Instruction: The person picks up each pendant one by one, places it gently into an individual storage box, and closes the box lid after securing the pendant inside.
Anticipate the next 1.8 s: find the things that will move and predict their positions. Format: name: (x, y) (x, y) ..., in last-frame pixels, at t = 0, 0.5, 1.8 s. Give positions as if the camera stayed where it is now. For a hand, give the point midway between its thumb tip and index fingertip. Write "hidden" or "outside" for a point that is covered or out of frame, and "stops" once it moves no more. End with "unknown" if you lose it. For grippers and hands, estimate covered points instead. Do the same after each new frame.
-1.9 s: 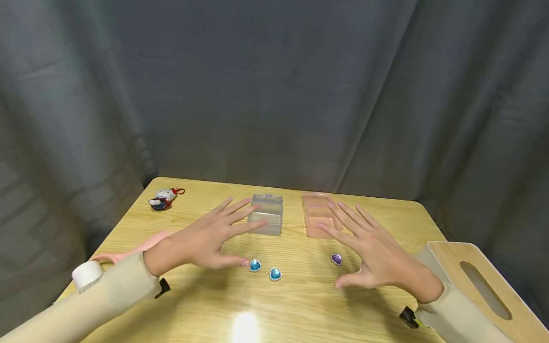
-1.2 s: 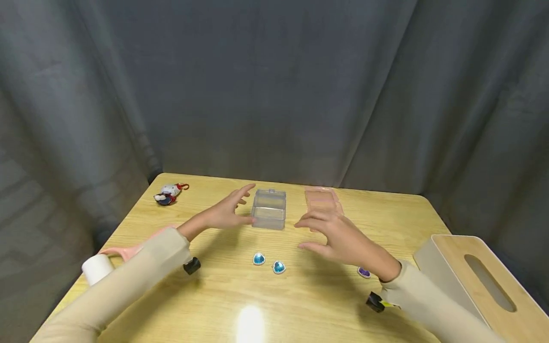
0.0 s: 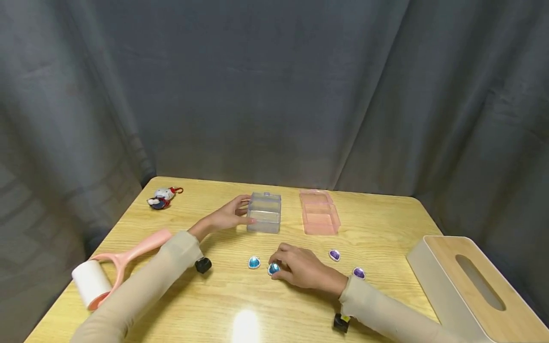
blue heart pendant: (274, 270) (272, 247) (261, 200)
right hand: (272, 273) (271, 251) (259, 205)

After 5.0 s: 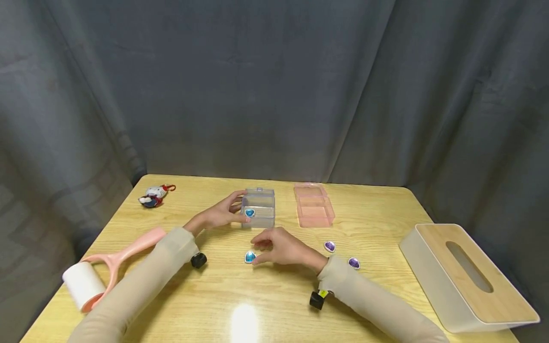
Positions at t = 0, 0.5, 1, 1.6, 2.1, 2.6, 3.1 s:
blue heart pendant: (250, 257) (250, 257) (255, 250) (269, 216) (269, 199) (269, 198) (268, 204)
right hand: (253, 256) (249, 263) (253, 256) (267, 221) (268, 202) (268, 200) (268, 207)

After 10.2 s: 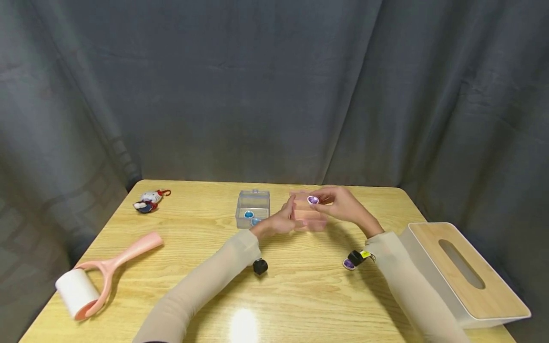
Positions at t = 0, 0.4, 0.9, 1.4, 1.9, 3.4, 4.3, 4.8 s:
purple heart pendant: (313, 200) (309, 199) (303, 204) (301, 210) (301, 219) stops
purple heart pendant: (349, 264) (349, 264) (349, 264) (349, 264) (349, 264) (343, 258) (333, 256) (332, 245)
right hand: (315, 204) (310, 202) (305, 208) (300, 214) (305, 212) (345, 265) (337, 263) (335, 251)

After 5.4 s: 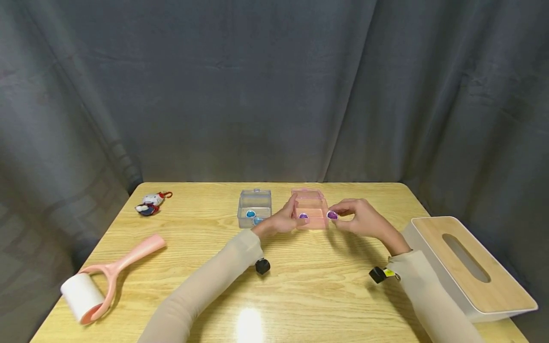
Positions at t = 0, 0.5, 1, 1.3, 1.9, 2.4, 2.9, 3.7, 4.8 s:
purple heart pendant: (332, 215) (327, 204) (326, 202) (324, 204) (322, 208) (319, 209) (317, 210) (317, 218) (317, 218)
right hand: (335, 219) (330, 206) (328, 206) (327, 208) (325, 213) (323, 212) (319, 214) (329, 189) (326, 182)

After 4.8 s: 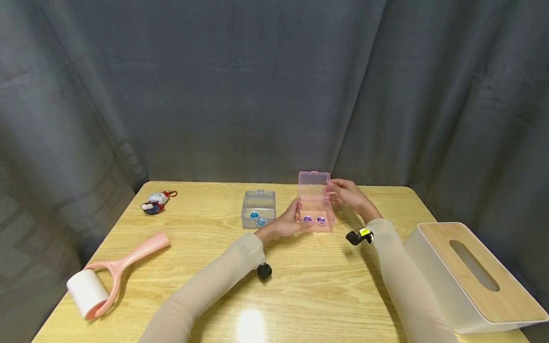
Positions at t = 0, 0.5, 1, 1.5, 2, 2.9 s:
left hand: (309, 210) (309, 210) (310, 210) (309, 210) (309, 204) (312, 198)
right hand: (331, 184) (333, 177) (334, 188) (332, 200) (331, 212) (324, 207)

